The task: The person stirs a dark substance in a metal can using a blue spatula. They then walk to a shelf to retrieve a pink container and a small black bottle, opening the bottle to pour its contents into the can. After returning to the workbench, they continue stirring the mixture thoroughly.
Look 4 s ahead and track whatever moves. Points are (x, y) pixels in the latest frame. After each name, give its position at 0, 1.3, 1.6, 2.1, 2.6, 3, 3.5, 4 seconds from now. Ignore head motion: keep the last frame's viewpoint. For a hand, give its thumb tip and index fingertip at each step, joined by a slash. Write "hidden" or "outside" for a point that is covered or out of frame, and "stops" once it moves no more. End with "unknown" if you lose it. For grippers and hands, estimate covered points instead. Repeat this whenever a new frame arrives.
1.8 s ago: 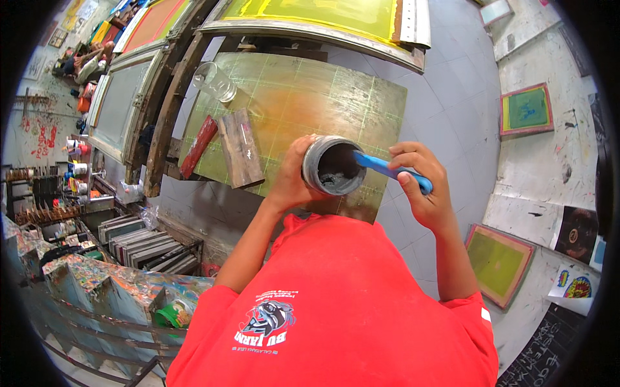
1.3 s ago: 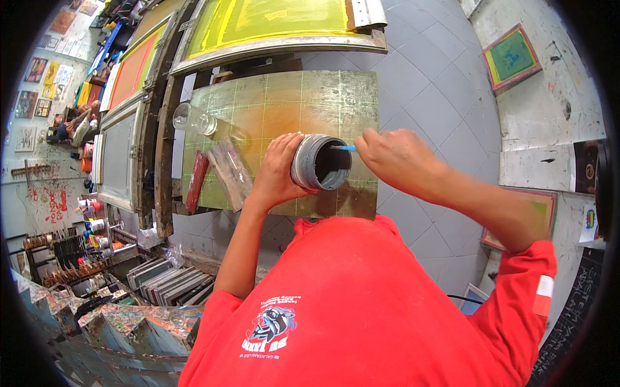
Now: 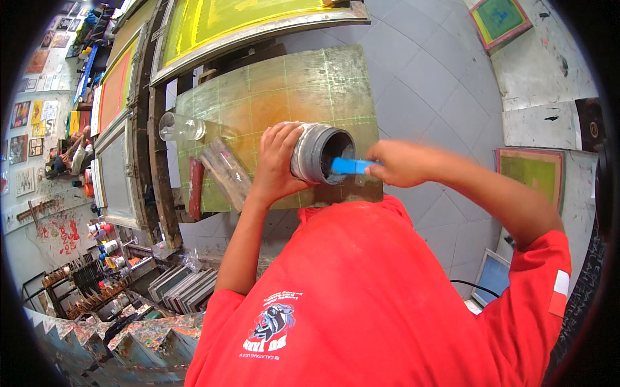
gray can of dark ink: (322, 154) (309, 140) (285, 141) (278, 156) (262, 158) (261, 165) (274, 169) (286, 169)
blue-handled spatula: (349, 166) (324, 144) (333, 160) (359, 150) (367, 171) (381, 151) (351, 143) (347, 168)
left hand: (318, 178)/(302, 128) (309, 170)/(276, 118) (306, 168)/(264, 123) (309, 168)/(267, 126) (311, 167)/(264, 129) (314, 167)/(270, 128) (321, 169)/(291, 125) (323, 171)/(295, 127)
right hand: (370, 173)/(379, 177) (364, 166)/(347, 145) (395, 195)/(371, 164) (413, 167)/(400, 158) (414, 184)/(403, 193) (445, 166)/(429, 153) (389, 151)/(369, 135) (373, 170)/(364, 169)

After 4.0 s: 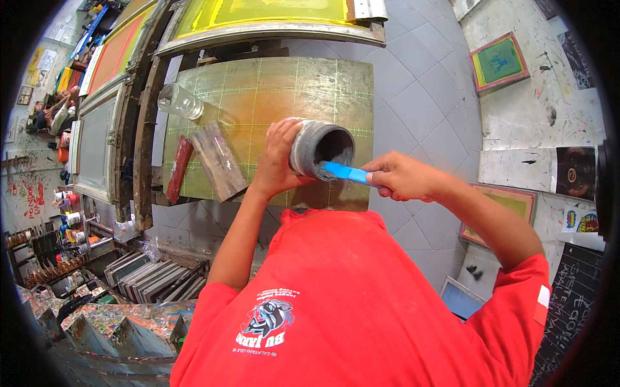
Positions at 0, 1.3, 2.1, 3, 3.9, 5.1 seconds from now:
gray can of dark ink: (322, 151) (305, 146) (241, 214) hidden hidden hidden
blue-handled spatula: (344, 172) (306, 125) (255, 189) hidden hidden hidden
left hand: (318, 173)/(304, 124) (313, 176)/(282, 127) (233, 247)/(227, 244) (151, 277)/(154, 278) (127, 268)/(130, 268) (103, 314)/(106, 318)
right hand: (370, 177)/(360, 176) (322, 113)/(328, 110) (247, 285)/(227, 274) (127, 251)/(129, 249) (88, 231)/(90, 231) (71, 230)/(73, 231)

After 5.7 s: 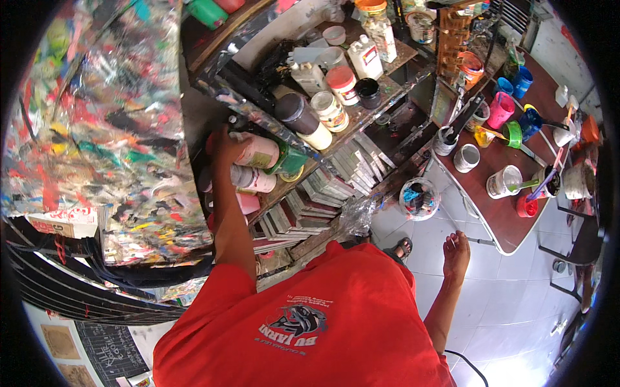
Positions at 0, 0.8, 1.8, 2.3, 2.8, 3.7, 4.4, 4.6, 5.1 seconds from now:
white labeled ink jar: (253, 150) (282, 187) (369, 83) (334, 55) (328, 56) (350, 109) (337, 210) (342, 208) (352, 205)
green plastic tub: (289, 161) (289, 161) (289, 161) (289, 161) (289, 161) (289, 161) (289, 161) (289, 161) (279, 152)
left hand: (250, 140)/(228, 123) (287, 196)/(256, 168) (323, 234)/(303, 205) (318, 285)/(300, 272) (317, 293)/(301, 281) (309, 271)/(293, 260) (261, 190)/(265, 191) (270, 171)/(276, 175) (270, 165)/(273, 167)
right hand: (462, 234)/(457, 232) (412, 217)/(418, 200) (359, 98)/(378, 74) (326, 66)/(340, 45) (322, 69)/(333, 46) (346, 131)/(353, 94) (339, 230)/(339, 191) (343, 228)/(346, 189) (349, 222)/(358, 187)

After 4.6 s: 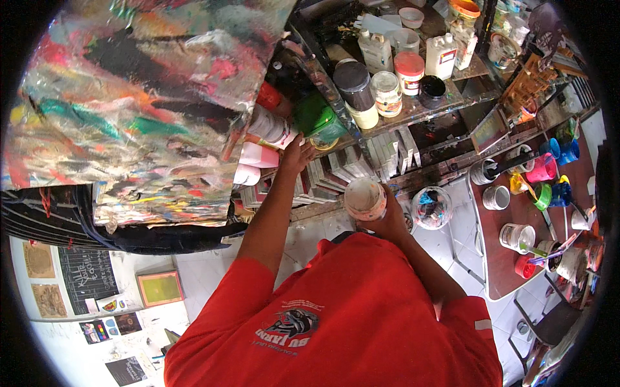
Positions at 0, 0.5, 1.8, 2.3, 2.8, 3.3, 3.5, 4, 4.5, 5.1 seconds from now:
white labeled ink jar: (365, 200) (378, 202) (374, 192) (346, 199) (360, 208) (376, 210) (385, 217) (390, 208) (397, 215) (412, 235)
green plastic tub: (318, 118) (317, 119) (315, 186) (347, 190) (382, 195) (389, 194) (388, 193) (402, 192) (402, 187) (407, 200)
left hand: (298, 133)/(302, 138) (299, 127)/(302, 130) (296, 204)/(297, 203) (332, 213)/(332, 204) (346, 214)/(349, 202) (359, 222)/(359, 208) (363, 220)/(362, 214) (370, 214)/(368, 208) (367, 207)/(366, 203) (278, 75)/(283, 75)
right hand: (360, 223)/(377, 184) (370, 220)/(392, 189) (364, 214)/(385, 180) (344, 224)/(361, 176) (396, 209)/(410, 184) (406, 206)/(410, 197) (411, 195)/(415, 190) (422, 196)/(422, 189) (428, 203)/(427, 198) (441, 219)/(439, 212)

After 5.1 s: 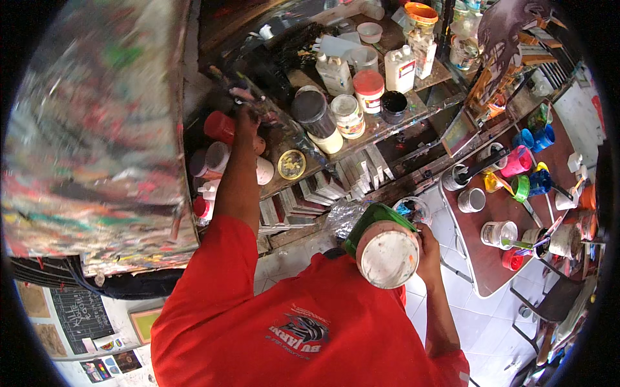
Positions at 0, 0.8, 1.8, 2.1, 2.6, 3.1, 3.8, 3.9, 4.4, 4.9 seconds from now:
white labeled ink jar: (387, 253) (400, 260) (329, 196) (301, 174) hidden hidden hidden hidden hidden hidden
green plastic tub: (376, 223) (398, 224) (330, 227) (290, 206) (276, 192) (280, 186) (286, 178) (280, 184) (272, 186) (272, 186)
small black bottle with white cap: hidden hidden (270, 259) (262, 294) (266, 306) (275, 306) (283, 309) (282, 310) (282, 303) (290, 306)
left hand: (245, 105)/(250, 105) (246, 93)/(248, 96) (266, 263)/(268, 268) (263, 298)/(265, 302) (265, 312)/(267, 315) (280, 314)/(282, 316) (292, 313)/(294, 315) (291, 313)/(293, 315) (291, 308)/(292, 309) (299, 311)/(299, 312)
right hand: (415, 234)/(412, 227) (432, 242)/(430, 235) (357, 197)/(359, 189) (321, 182)/(323, 177) (305, 151)/(309, 148) (300, 142)/(310, 136) (313, 130)/(318, 128) (306, 137)/(311, 137) (372, 118)/(374, 118) (327, 56)/(331, 53)

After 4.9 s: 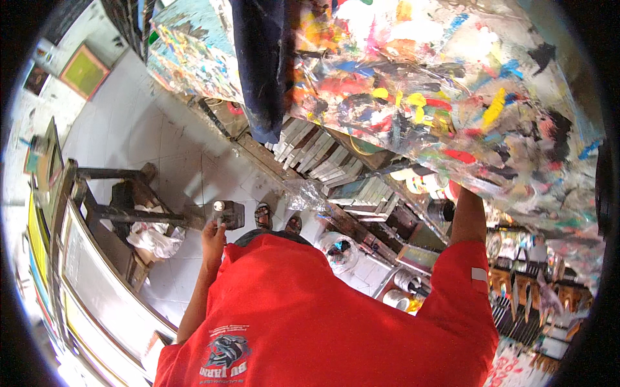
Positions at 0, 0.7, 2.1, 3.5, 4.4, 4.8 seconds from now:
small black bottle with white cap: (228, 215) (228, 233) (284, 194) (160, 198) (158, 190) (146, 189)
pink ink jar: hidden hidden (424, 221) (173, 221) (175, 220) (139, 218)
stained white jar lid: hidden hidden (463, 229) (180, 227) (147, 231) (125, 226)
left hand: (224, 224)/(223, 225) (224, 243)/(225, 247) (290, 206)/(287, 196) (153, 206)/(179, 189) (146, 206)/(160, 196) (136, 202)/(161, 185)
right hand: (470, 147)/(471, 147) (447, 107)/(451, 106) (459, 235)/(471, 203) (198, 253)/(161, 205) (180, 252)/(117, 226) (150, 255)/(104, 208)

